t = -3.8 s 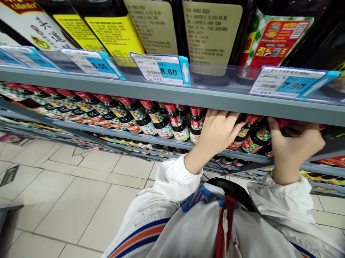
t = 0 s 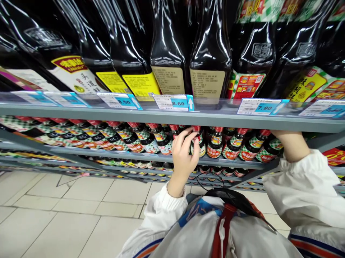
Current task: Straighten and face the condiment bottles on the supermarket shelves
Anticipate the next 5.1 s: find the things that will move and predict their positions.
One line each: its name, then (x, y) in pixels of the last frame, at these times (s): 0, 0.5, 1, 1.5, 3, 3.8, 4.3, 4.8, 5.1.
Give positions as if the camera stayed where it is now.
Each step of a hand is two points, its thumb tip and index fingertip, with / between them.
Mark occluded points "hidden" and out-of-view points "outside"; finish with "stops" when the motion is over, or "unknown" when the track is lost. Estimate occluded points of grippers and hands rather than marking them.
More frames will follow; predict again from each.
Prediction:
left hand: (196, 141)/(198, 134) (205, 136)/(194, 127) (202, 136)/(191, 124) (202, 137)/(194, 129) (178, 136)/(173, 126) (156, 138)/(147, 132) (167, 140)/(157, 134) (153, 147)/(151, 138) (160, 147)/(165, 145)
right hand: (270, 116)/(266, 111) (285, 135)/(282, 134) (263, 156)/(279, 149) (242, 155)/(266, 149) (234, 154)/(248, 153) (225, 160)/(243, 150) (235, 168)/(243, 160) unknown

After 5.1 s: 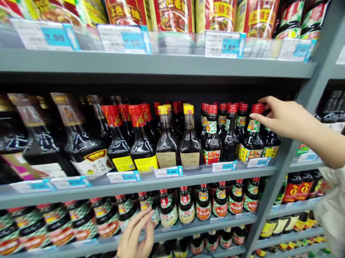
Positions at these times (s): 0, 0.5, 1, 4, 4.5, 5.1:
red-capped soy sauce bottle with green checked label: (230, 136) (230, 136) (230, 136) (236, 139) stops
left hand: (148, 216)/(155, 212) (144, 220)/(149, 221) (226, 164)/(229, 147) (243, 119)/(237, 101) (217, 113)/(209, 103) (218, 113)/(218, 108)
right hand: (247, 116)/(260, 104) (245, 119)/(262, 123) (242, 119)/(259, 117) unknown

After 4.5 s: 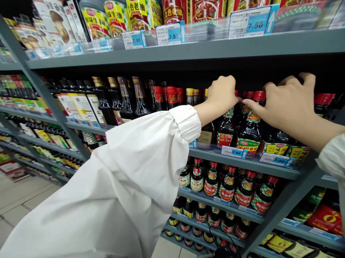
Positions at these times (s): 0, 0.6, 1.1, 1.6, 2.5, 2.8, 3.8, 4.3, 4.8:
yellow-capped dark sauce bottle with purple and tan labels: (207, 131) (207, 131) (207, 131) (207, 131) (207, 131) (207, 131) (201, 122) (199, 120) (177, 109)
left hand: (238, 100)/(233, 89) (238, 99)/(240, 94) (238, 102)/(236, 94) (238, 108)/(235, 85) (238, 108)/(238, 95) (241, 114)/(231, 101) (219, 98)/(209, 97) (217, 99)/(210, 94) (214, 96)/(209, 92)
right hand: (244, 98)/(261, 95) (249, 102)/(263, 102) (250, 104)/(263, 102) (248, 102)/(261, 101) (250, 104)/(263, 101) (250, 103)/(264, 102) (250, 103)/(266, 100) unknown

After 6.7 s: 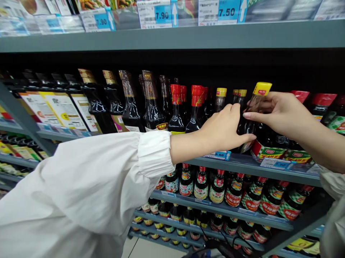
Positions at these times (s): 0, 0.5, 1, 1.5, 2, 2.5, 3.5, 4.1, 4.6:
yellow-capped dark sauce bottle with purple and tan labels: (252, 118) (258, 107) (253, 111) (249, 125) (249, 126) (250, 127) (251, 120) stops
yellow-capped dark sauce bottle with purple and tan labels: (218, 108) (218, 108) (218, 108) (218, 108) (216, 127) (216, 126) (213, 120) (199, 109) (210, 121)
left hand: (252, 137)/(244, 110) (272, 129)/(256, 109) (260, 132)/(254, 113) (255, 143)/(244, 124) (227, 103)/(229, 89) (235, 98)/(228, 92) (215, 86)/(221, 71) (164, 43)/(191, 34) (207, 41)/(206, 87)
right hand: (239, 112)/(247, 105) (242, 92)/(266, 90) (252, 84)/(258, 91) (239, 101)/(256, 109) (242, 108)/(260, 91) (244, 109)/(257, 91) (225, 117)/(226, 97) (214, 150)/(213, 107) (214, 147)/(238, 114)

